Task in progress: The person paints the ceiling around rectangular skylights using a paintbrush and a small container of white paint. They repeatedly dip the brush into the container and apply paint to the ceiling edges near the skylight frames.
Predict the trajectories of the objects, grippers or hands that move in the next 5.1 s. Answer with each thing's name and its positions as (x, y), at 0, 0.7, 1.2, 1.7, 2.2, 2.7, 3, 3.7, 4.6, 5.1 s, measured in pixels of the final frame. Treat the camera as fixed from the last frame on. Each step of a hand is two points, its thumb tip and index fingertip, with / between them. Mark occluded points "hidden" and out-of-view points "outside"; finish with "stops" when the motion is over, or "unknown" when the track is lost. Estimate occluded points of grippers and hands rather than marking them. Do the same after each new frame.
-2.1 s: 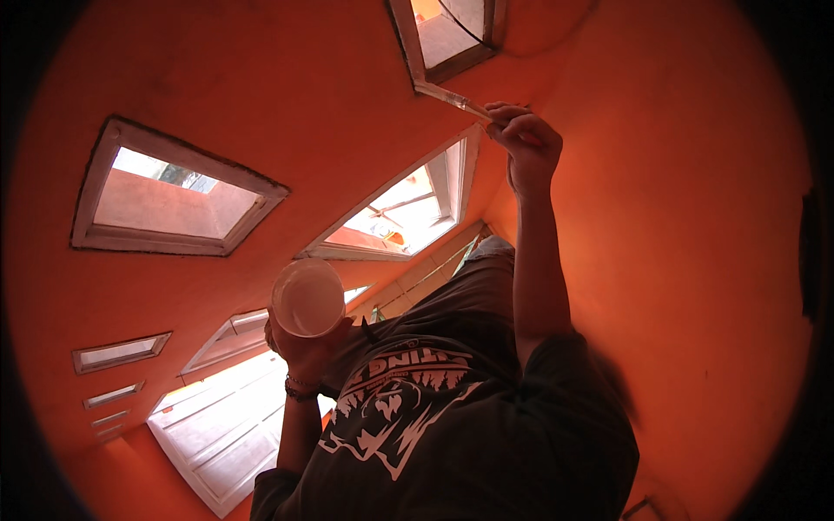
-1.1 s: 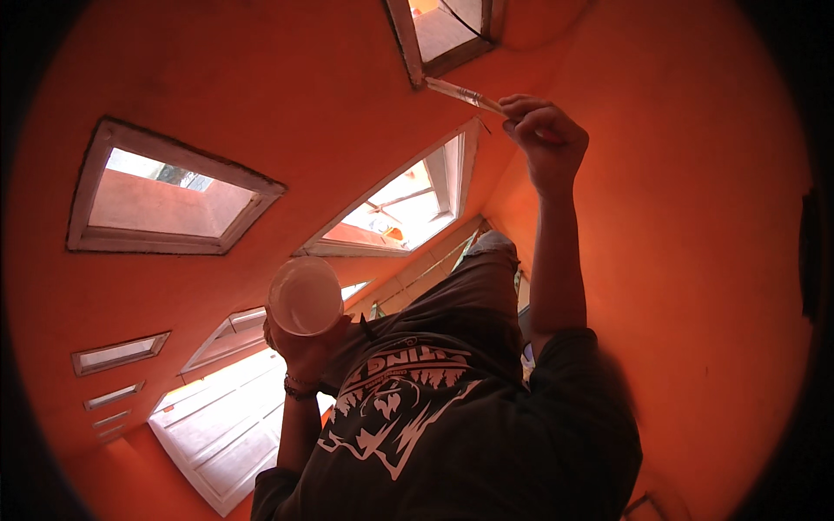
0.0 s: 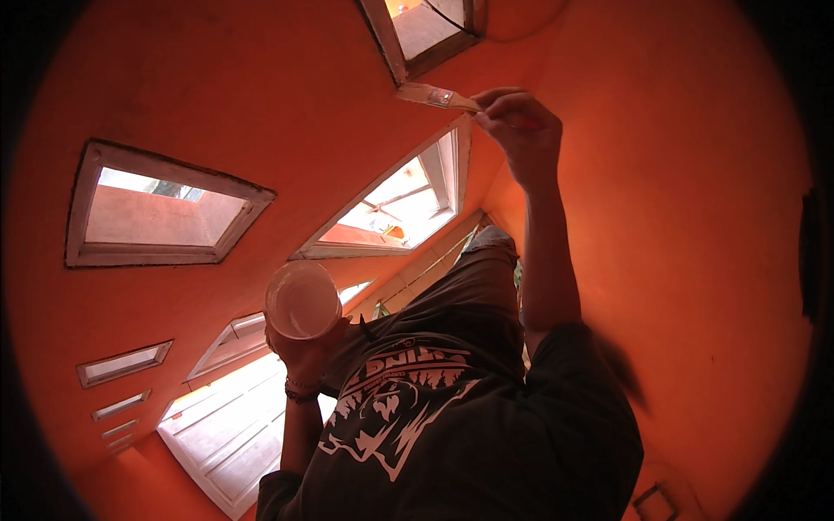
paintbrush with red-tipped wooden handle: (464, 104) (460, 106) (462, 117) (455, 118) (429, 119) (472, 94) (471, 57) (456, 34) (450, 29) (460, 77)
left hand: (342, 320)/(294, 293) (335, 319)/(288, 289) (338, 319)/(293, 291) (336, 320)/(289, 291) (338, 321)/(288, 292) (333, 315)/(287, 289) (331, 311)/(292, 281) (305, 303)/(292, 276) (339, 309)/(289, 271) (332, 308)/(288, 272)
right hand: (481, 115)/(487, 111) (477, 118)/(484, 117) (468, 136)/(477, 132) (448, 144)/(453, 141) (436, 144)/(441, 140) (467, 101)/(479, 97) (474, 57)/(482, 52) (459, 25)/(466, 24) (490, 31)/(492, 31) (482, 65)/(485, 67)

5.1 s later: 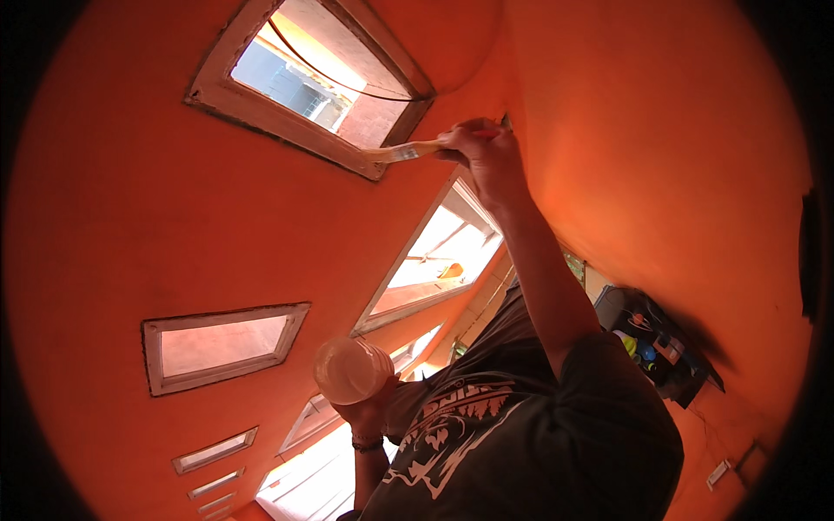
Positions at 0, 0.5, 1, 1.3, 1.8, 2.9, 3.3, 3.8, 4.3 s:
paintbrush with red-tipped wooden handle: (427, 147) (416, 121) (434, 154) (433, 152) (419, 172) (413, 122) (417, 146) (445, 147) (426, 185)
left hand: (389, 377)/(345, 353) (384, 380)/(339, 356) (358, 379)/(343, 351) (381, 374)/(342, 346) (338, 372)/(363, 349) (401, 381)/(353, 363) (403, 379)/(358, 365) stops
right hand: (441, 126)/(446, 125) (443, 111)/(449, 113) (446, 139)/(452, 139) (446, 138)/(454, 137) (434, 166)/(444, 167) (418, 107)/(427, 105) (421, 133)/(434, 130) (455, 135)/(468, 135) (442, 188)/(455, 186)

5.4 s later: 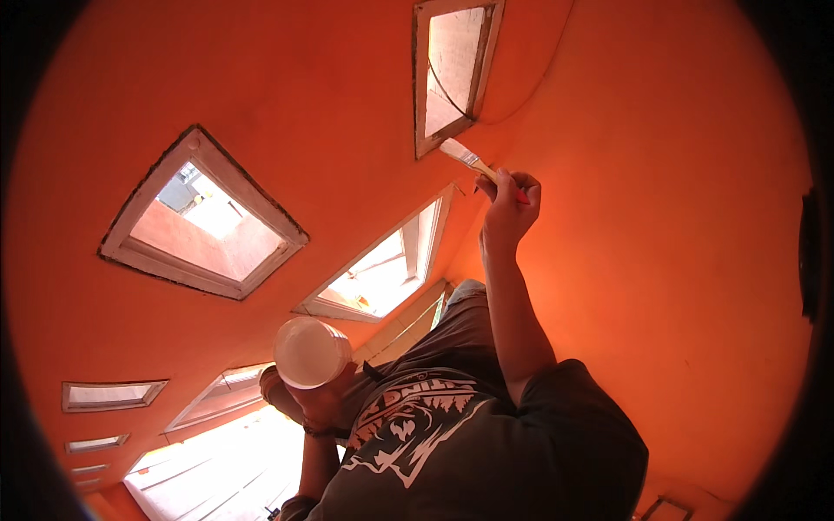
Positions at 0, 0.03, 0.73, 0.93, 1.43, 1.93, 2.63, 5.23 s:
paintbrush with red-tipped wooden handle: (485, 169) (486, 167) (504, 173) (493, 175) (468, 166) (473, 152) (479, 145) (478, 138)
left hand: (352, 368)/(297, 344) (350, 368)/(294, 345) (351, 359)/(295, 338) (354, 360)/(303, 335) (356, 359)/(310, 334) stops
right hand: (503, 171)/(510, 176) (506, 168)/(512, 173) (516, 181)/(528, 177) (499, 185)/(507, 178) (467, 175)/(474, 171) (474, 162)/(475, 158) (488, 160)/(492, 156) (486, 136)/(492, 137)

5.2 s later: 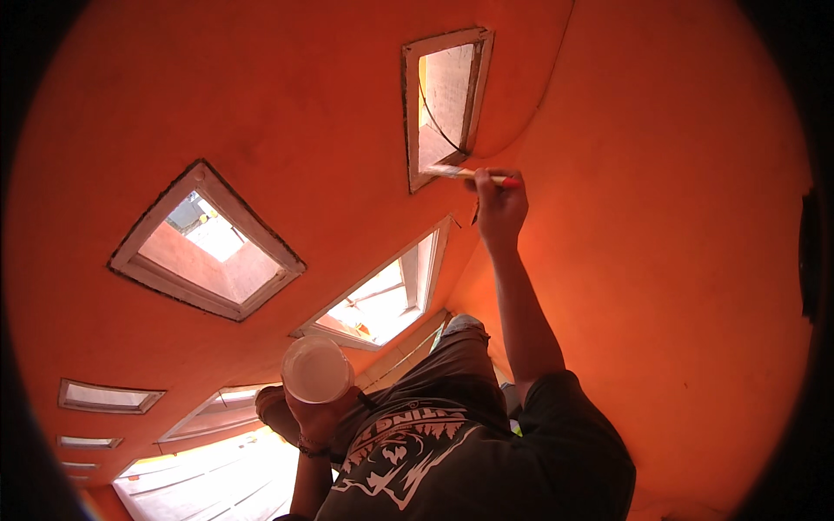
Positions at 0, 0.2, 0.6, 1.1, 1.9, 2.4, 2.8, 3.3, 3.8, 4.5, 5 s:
paintbrush with red-tipped wooden handle: (472, 175) (493, 164) (486, 164) (465, 190) (457, 208) (457, 216) (470, 192) (480, 173) (482, 183) (502, 186) (493, 212)
small plastic container of white paint: hidden (317, 371) (319, 371) (319, 372) (308, 381) (316, 386) (320, 384) (320, 384) (325, 381) (322, 360) (240, 335)
right hand: (479, 172)/(485, 173) (499, 161)/(503, 162) (499, 162)/(500, 165) (467, 188)/(475, 188) (460, 215)/(469, 213) (461, 223)/(471, 221) (477, 197)/(482, 200) (481, 176)/(485, 180) (485, 186)/(489, 191) (517, 190)/(519, 198) (523, 218)/(513, 212)

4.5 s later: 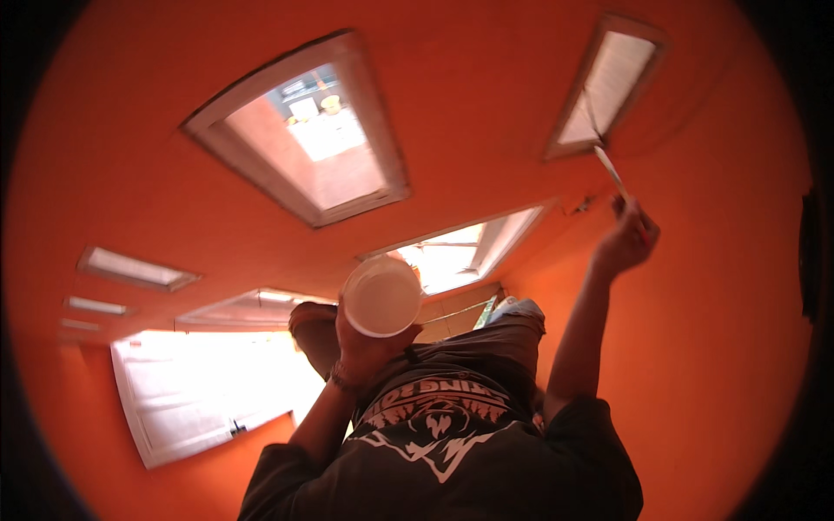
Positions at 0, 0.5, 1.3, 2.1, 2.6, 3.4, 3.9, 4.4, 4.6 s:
paintbrush with red-tipped wooden handle: (622, 190) (600, 212) (617, 214) (624, 218) (621, 220) (627, 213) (628, 221) (611, 231) (608, 227)
small plastic container of white paint: (382, 297) (305, 246) (151, 284) (147, 271) (146, 269) stops
left hand: (415, 327)/(374, 279) (360, 274)/(270, 241) (170, 276)/(144, 292) (164, 264)/(140, 284) (165, 262)/(140, 282) (162, 270)/(134, 289) (164, 265)/(137, 278) (158, 262)/(135, 268) (153, 264)/(132, 268)
right hand: (635, 201)/(632, 210) (627, 230)/(618, 221) (622, 235)/(638, 218) (630, 238)/(646, 219) (626, 242)/(643, 223) (640, 237)/(645, 218) (649, 241)/(648, 224) (644, 242)/(624, 237) (642, 237)/(623, 225)

